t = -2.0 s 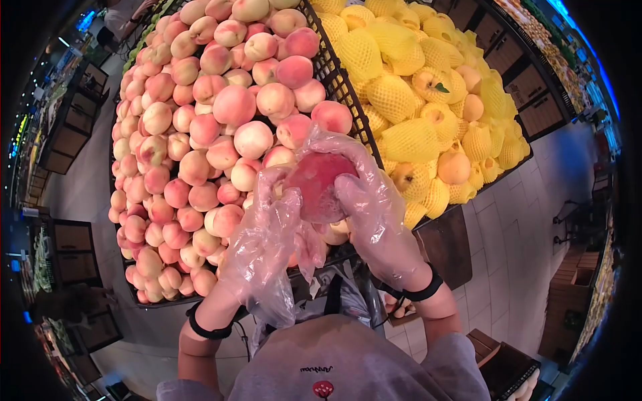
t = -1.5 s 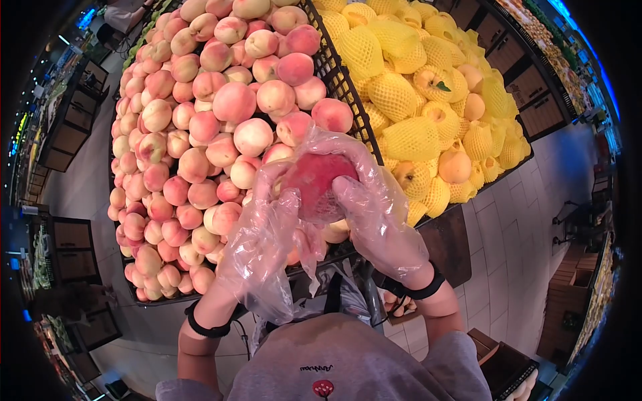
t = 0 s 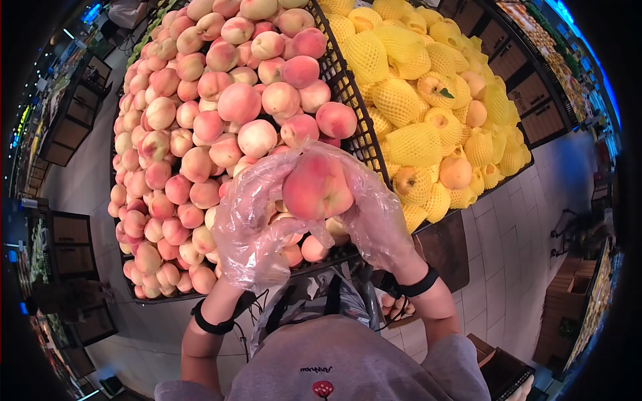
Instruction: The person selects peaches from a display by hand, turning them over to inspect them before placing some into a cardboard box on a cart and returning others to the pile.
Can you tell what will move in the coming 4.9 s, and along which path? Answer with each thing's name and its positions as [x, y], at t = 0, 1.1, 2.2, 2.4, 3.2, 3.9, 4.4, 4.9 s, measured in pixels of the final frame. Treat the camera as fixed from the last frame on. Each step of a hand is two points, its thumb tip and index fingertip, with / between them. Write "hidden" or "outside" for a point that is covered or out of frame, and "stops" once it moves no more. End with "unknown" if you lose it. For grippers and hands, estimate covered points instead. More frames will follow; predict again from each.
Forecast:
dark red peach: [317, 186] [317, 178] [307, 199] [300, 202] [295, 200] [339, 223] [437, 351] [427, 337]
left hand: [306, 226]/[282, 168] [289, 196]/[277, 156] [312, 234]/[289, 170] [313, 239]/[286, 170] [306, 234]/[281, 176] [354, 270]/[334, 213] [424, 362]/[449, 338] [442, 293]/[443, 282]
right hand: [343, 169]/[319, 159] [344, 156]/[315, 160] [303, 229]/[305, 172] [304, 235]/[303, 186] [309, 229]/[304, 191] [341, 283]/[370, 200] [430, 381]/[465, 363] [424, 342]/[438, 335]

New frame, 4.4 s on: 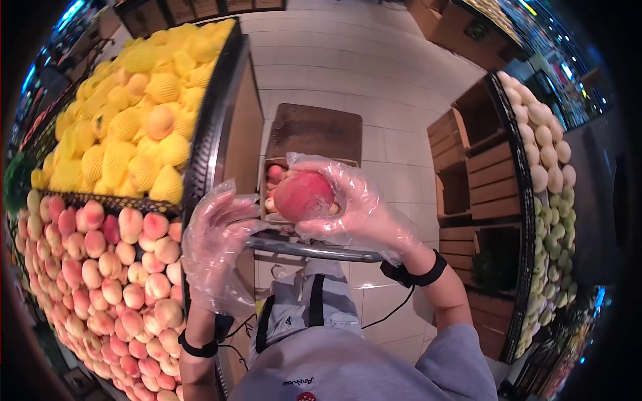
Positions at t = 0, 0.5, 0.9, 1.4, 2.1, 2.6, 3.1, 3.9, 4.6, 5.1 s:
dark red peach: [304, 196] [380, 177] [344, 174] stops
red-pink mottled peach: [155, 225] [155, 225] [155, 225] [155, 225] [155, 225] [155, 225] [102, 212] [109, 235] [117, 266] [117, 272]
left hand: [250, 232]/[227, 190] [247, 169]/[241, 164] [196, 221]/[190, 214] [194, 242]/[198, 228] [141, 271]/[133, 265] [99, 321]/[94, 313] [97, 297]/[94, 290] [89, 264]/[77, 257] [97, 282]/[68, 276] [97, 290]/[72, 280]
right hand: [300, 229]/[294, 168] [373, 188]/[375, 170] [347, 180]/[345, 170] [346, 176]/[344, 173] [388, 159]/[385, 161] [130, 226]/[128, 223] [101, 226]/[80, 215] [65, 233]/[69, 241] [70, 250]/[74, 255] [64, 277]/[68, 269]

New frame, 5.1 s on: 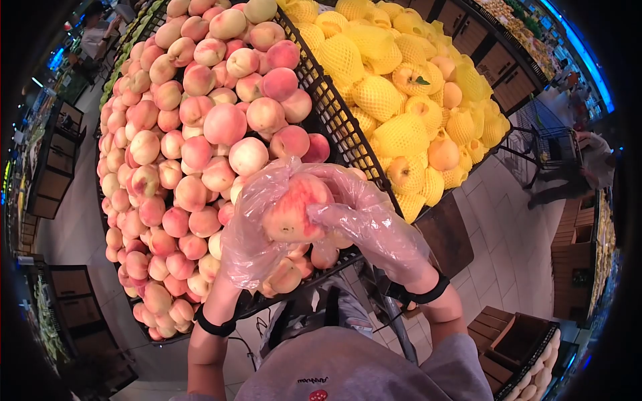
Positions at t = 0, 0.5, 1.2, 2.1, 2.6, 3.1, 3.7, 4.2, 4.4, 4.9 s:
red-pink mottled peach: [297, 209] [306, 208] [319, 213] [320, 219] [332, 227] [318, 228] [315, 217] [313, 224] [312, 224] [373, 200]
left hand: [303, 239]/[275, 183] [279, 225]/[268, 199] [332, 234]/[324, 194] [316, 249]/[294, 201] [342, 263]/[316, 207] [326, 261]/[306, 207] [307, 249]/[281, 201] [318, 256]/[290, 202] [319, 255]/[294, 205] [264, 211]/[259, 196]
right hand: [313, 205]/[298, 176] [317, 203]/[306, 183] [346, 210]/[336, 196] [351, 200]/[328, 202] [351, 202]/[324, 204] [343, 206]/[326, 204] [323, 251]/[321, 187] [317, 252]/[322, 188] [318, 256]/[322, 196] [357, 221]/[376, 174]

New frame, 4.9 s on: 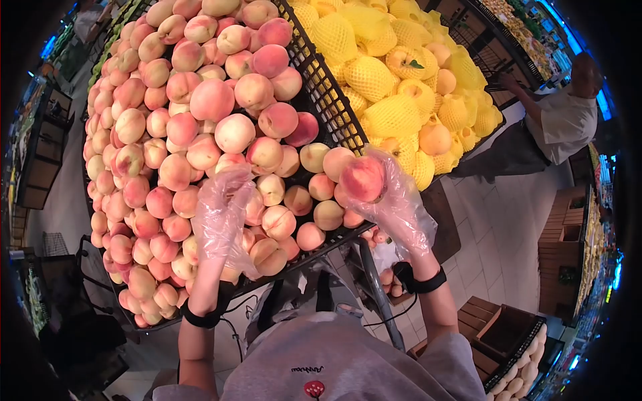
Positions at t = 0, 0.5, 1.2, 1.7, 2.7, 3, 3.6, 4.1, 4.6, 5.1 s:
red-pink mottled peach: [362, 178] [329, 186] [300, 202] [306, 200] stops
small orange-pink peach: [268, 257] [268, 257] [261, 256] [264, 242] [354, 224] [339, 226] [325, 233] [321, 233] [322, 237] [320, 239]
large cream and pink peach: [278, 222] [278, 222] [278, 222] [278, 222] [278, 222] [274, 223] [261, 236] [247, 231] [255, 237] [241, 239]
left hand: [249, 188]/[244, 172] [240, 210]/[234, 193] [279, 273]/[270, 239] [274, 255]/[259, 231] [245, 255]/[240, 242] [287, 247]/[275, 217] [273, 238]/[262, 216] [239, 232]/[256, 219] [247, 245]/[242, 214] [231, 256]/[222, 237]
right hand: [345, 200]/[366, 152] [326, 206]/[327, 162] [307, 222]/[295, 183] [290, 264]/[278, 214] [341, 242]/[359, 201] [330, 248]/[347, 205] [317, 256]/[327, 210] [313, 255]/[324, 210] [316, 260]/[325, 215] [315, 261]/[323, 217]

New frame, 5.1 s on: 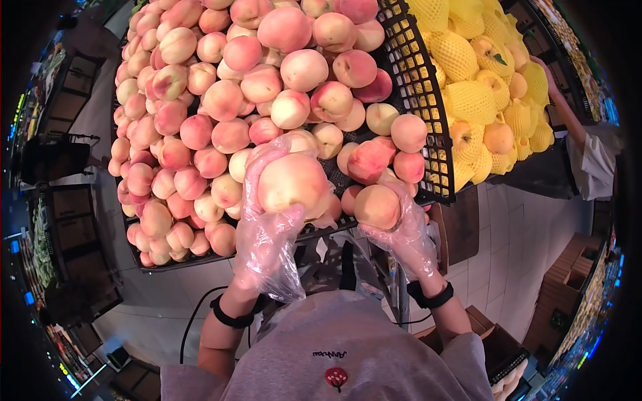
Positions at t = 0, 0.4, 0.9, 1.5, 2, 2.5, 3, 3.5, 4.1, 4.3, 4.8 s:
small orange-pink peach: [377, 207] [377, 206] [379, 206] [379, 205] [383, 206] [395, 205] [323, 182] stops
large cream and pink peach: [293, 186] [290, 197] [298, 193] [290, 187] [284, 183] [267, 197] [235, 195] [247, 195] [290, 187] [300, 182] [332, 196]
left hand: [277, 205]/[268, 180] [283, 220]/[271, 193] [301, 225]/[282, 183] [290, 229]/[283, 207] [290, 224]/[271, 187] [287, 215]/[246, 180] [258, 220]/[227, 187] [244, 205]/[249, 178] [253, 183]/[284, 168] [260, 179]/[285, 163] [312, 195]/[321, 177]
right hand: [365, 229]/[384, 184] [364, 230]/[386, 184] [365, 228]/[387, 184] [366, 229]/[389, 182] [372, 227]/[394, 182] [383, 222]/[408, 185] [322, 199]/[324, 162] [320, 190]/[317, 168] [333, 210]/[342, 201] [464, 249]/[471, 249] [456, 259]/[455, 258]

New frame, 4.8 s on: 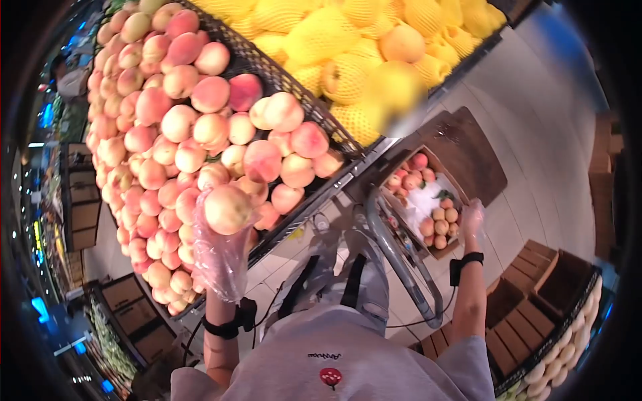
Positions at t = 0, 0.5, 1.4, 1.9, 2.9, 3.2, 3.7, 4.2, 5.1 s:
red-pink mottled peach: [262, 160] [262, 160] [262, 160] [248, 164] [232, 162] [239, 164] stops
large cream and pink peach: [228, 210] [230, 214] [300, 209] [335, 191] [355, 184] [358, 188] [355, 187] [348, 186] [345, 185]
small yellowish peach: [297, 170] [297, 170] [297, 170] [297, 170] [297, 170] [295, 169] [276, 172] [268, 189] [265, 187]
left hand: [196, 218]/[215, 198] [214, 221]/[226, 204] [269, 233]/[237, 199] [257, 176]/[238, 145] [261, 179]/[243, 148] [306, 187]/[290, 156] [269, 164]/[276, 154] [235, 175]/[259, 168] [247, 173]/[270, 171]
right hand: [469, 204]/[468, 203] [482, 199]/[480, 195] [287, 235]/[299, 183] [319, 214]/[336, 163] [337, 206]/[356, 158] [340, 210]/[361, 161] [336, 212]/[355, 162] [330, 210]/[348, 160] [328, 209]/[345, 159]

